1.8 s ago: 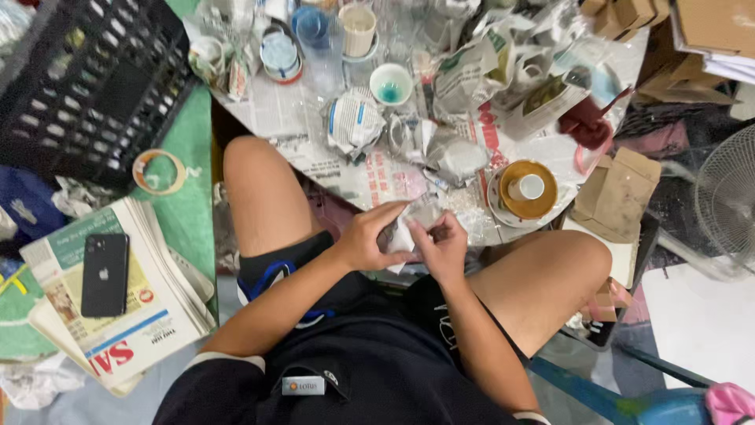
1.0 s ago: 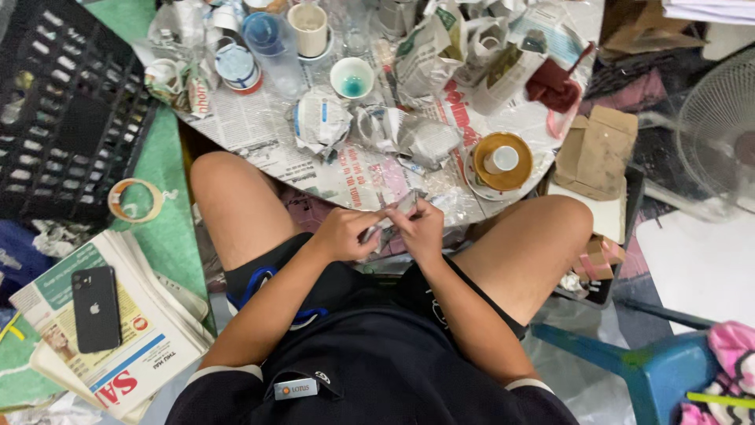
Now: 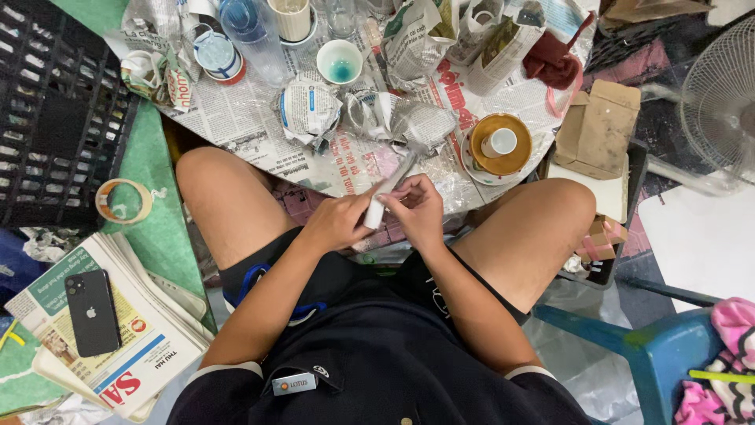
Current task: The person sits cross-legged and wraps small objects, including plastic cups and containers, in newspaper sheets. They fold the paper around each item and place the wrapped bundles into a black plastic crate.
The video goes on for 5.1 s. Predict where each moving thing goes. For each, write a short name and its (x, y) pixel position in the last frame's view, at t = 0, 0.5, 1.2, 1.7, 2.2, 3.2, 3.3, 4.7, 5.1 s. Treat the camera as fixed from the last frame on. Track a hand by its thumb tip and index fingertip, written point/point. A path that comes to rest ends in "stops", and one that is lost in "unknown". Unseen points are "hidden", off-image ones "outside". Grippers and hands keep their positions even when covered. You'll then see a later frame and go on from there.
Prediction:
newspaper sheet with blue lettering: (387, 189) (384, 189) (372, 143) (375, 185) (370, 197) (347, 190) (310, 213) (266, 234) (234, 257)
white cup with teal interior: (340, 63) (340, 63) (340, 63) (340, 63) (340, 63) (340, 63) (340, 63) (352, 49) (260, 239)
left hand: (375, 228)/(380, 190) (374, 224)/(372, 212) (323, 166)/(335, 168) (375, 223)/(379, 178) (350, 199)/(367, 213) (281, 181)/(280, 176) (222, 193)/(219, 192) (189, 236)/(184, 236) (186, 247)/(180, 248)
right hand: (384, 199)/(401, 193) (366, 222)/(380, 206) (415, 192)/(408, 192) (389, 208)/(392, 214) (353, 217)/(367, 190) (411, 177)/(419, 169) (395, 175)/(402, 168) (326, 80)/(352, 18) (259, 271)/(239, 208)

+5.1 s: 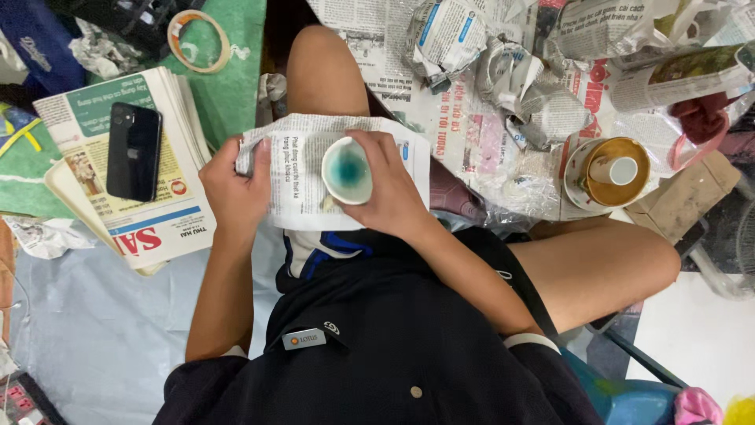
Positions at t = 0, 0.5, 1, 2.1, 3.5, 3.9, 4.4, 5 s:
newspaper sheet with blue lettering: (309, 175) (392, 161) (381, 188) (385, 178) (348, 157) (351, 190) (331, 189) (346, 182)
white cup with teal interior: (348, 171) (345, 174) (346, 166) (345, 155) (348, 162) (347, 167) (341, 182) (345, 170)
left hand: (265, 143)/(257, 139) (310, 186)/(309, 174) (337, 194)/(336, 178) (347, 193)/(342, 174) (329, 201)/(336, 193) (333, 207)/(333, 197) (293, 190)/(293, 172) (336, 197)/(344, 187)
right hand: (334, 204)/(348, 130) (331, 202)/(350, 130) (407, 164)/(406, 136) (465, 208)/(453, 191) (350, 211)/(345, 175) (383, 214)/(358, 188) (365, 212)/(361, 203) (355, 210)/(352, 200)

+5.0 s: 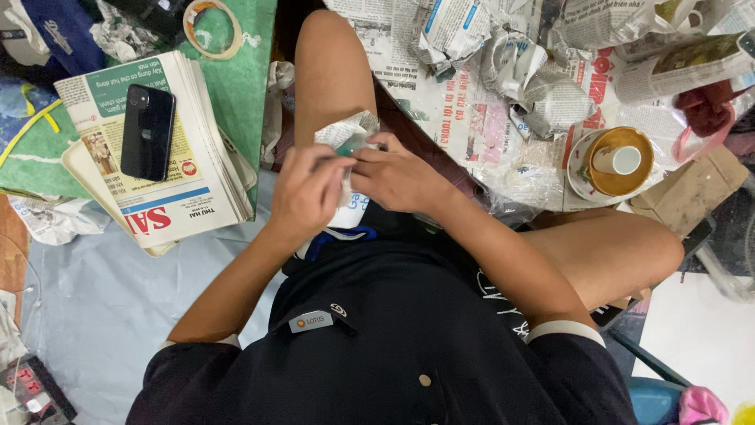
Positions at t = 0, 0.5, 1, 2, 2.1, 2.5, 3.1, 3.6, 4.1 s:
newspaper sheet with blue lettering: (348, 159) (344, 163) (341, 153) (345, 143) (344, 141) (338, 136) (324, 145) (530, 19) outside
left hand: (338, 173)/(345, 164) (316, 206)/(337, 160) (338, 221)/(335, 161) (338, 177)/(342, 165) (332, 173)/(337, 162) (330, 162)/(330, 152) (317, 139)/(319, 142) (506, 68)/outside (525, 25)/outside
right hand: (356, 189)/(353, 179) (355, 164)/(356, 162) (351, 150)/(351, 145) (371, 114)/(364, 119) (372, 119)/(369, 120) (340, 183)/(349, 150) (335, 168)/(326, 135) (534, 9)/(537, 15) (546, 33)/(539, 27)

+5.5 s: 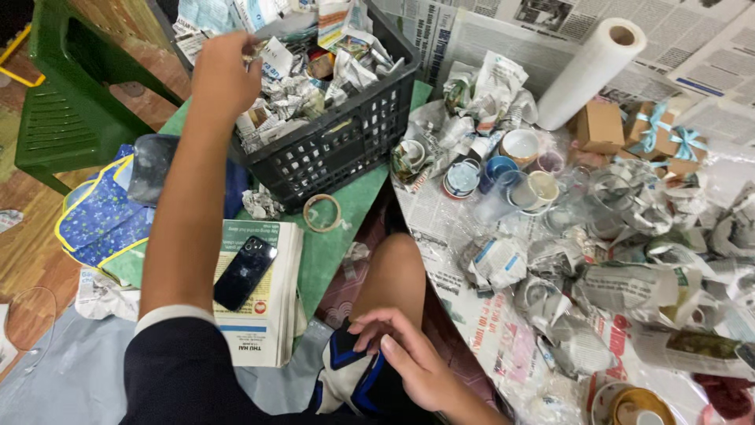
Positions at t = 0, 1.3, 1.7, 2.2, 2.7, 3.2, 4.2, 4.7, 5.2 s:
newspaper sheet with colour photo: (287, 26) (345, 46) (480, 327) (524, 395) (522, 332) (493, 390) (413, 337) (382, 313) (392, 344)
left hand: (263, 62)/(259, 45) (296, 36)/(297, 40) (485, 293)/(489, 282) (505, 392)/(506, 383) (495, 363)/(487, 337) (481, 379)/(484, 382) (375, 299)/(370, 295) (357, 242)/(352, 236) (399, 265)/(396, 258)
right hand: (383, 338)/(361, 321) (407, 323)/(396, 311) (483, 350)/(479, 332) (531, 402)/(513, 406) (532, 403)/(534, 401) (470, 421)/outside (428, 358)/(426, 340) (387, 367)/(395, 325) (494, 205)/(525, 168)

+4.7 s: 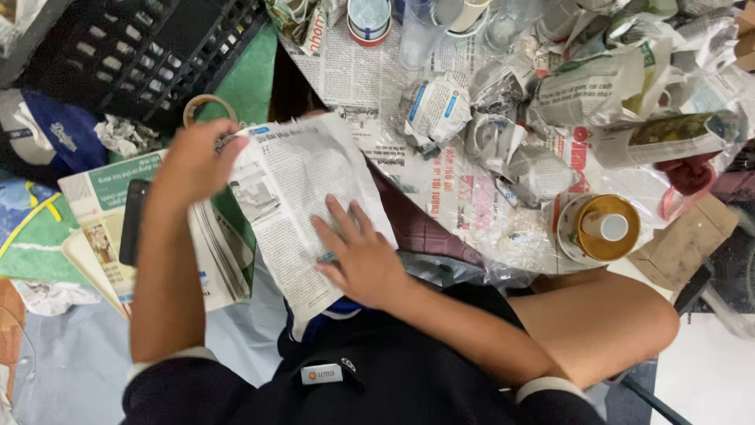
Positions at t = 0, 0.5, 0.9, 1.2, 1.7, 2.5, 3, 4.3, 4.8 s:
newspaper sheet with colour photo: (304, 213) (317, 246) (329, 248) (344, 229) (339, 266) (339, 266) (329, 254) (326, 227) (340, 247)
tall clear glass: (422, 29) (422, 29) (435, 21) (460, 36) (323, 179) (337, 203) (338, 192) (326, 213) (340, 247)
left hand: (245, 142)/(240, 136) (297, 154)/(291, 147) (338, 212)/(340, 187) (378, 264)/(364, 200) (338, 267)/(339, 238) (311, 239)/(299, 194) (308, 218)/(299, 179) (305, 233)/(302, 187) (320, 282)/(308, 239)
right hand: (323, 265)/(320, 221) (401, 40)/outside (423, 39)/outside (451, 71)/outside (347, 194)/(363, 142) (364, 234)/(366, 156) (361, 216)/(373, 167) (355, 235)/(333, 195) (365, 275)/(366, 210)

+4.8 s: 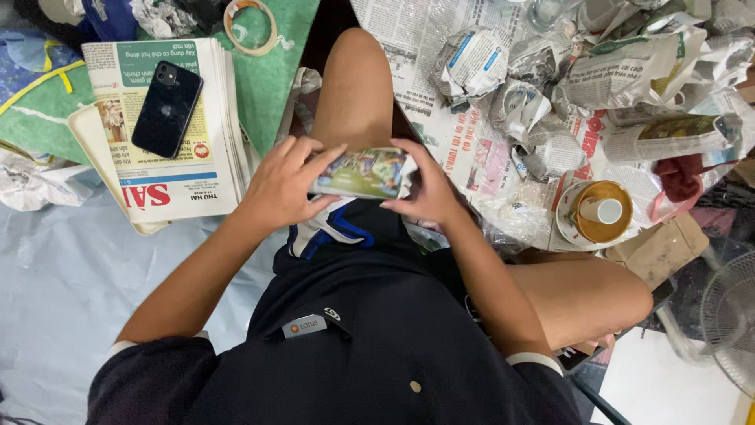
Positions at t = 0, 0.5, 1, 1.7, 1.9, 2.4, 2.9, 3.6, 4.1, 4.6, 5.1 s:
newspaper sheet with colour photo: (363, 174) (359, 189) (391, 184) (488, 133) (497, 139) (490, 151) (490, 112) stops
tall clear glass: (363, 174) (363, 189) (400, 181) (509, 109) (517, 118) hidden hidden (511, 106) stops
left hand: (339, 202)/(336, 156) (347, 213)/(345, 166) (412, 200)/(393, 164) (516, 129)/(533, 108) (522, 133)/(538, 114) (525, 143)/(553, 96) (467, 110)/(497, 66) outside unknown
right hand: (383, 204)/(396, 142) (400, 207)/(403, 174) (463, 171)/(440, 156) (495, 169)/(503, 158) (494, 167)/(505, 155) (507, 165)/(520, 150) (471, 166)/(510, 127) (342, 161)/(359, 111) (348, 142)/(357, 102) (379, 135)/(393, 98) (463, 194)/(469, 166)

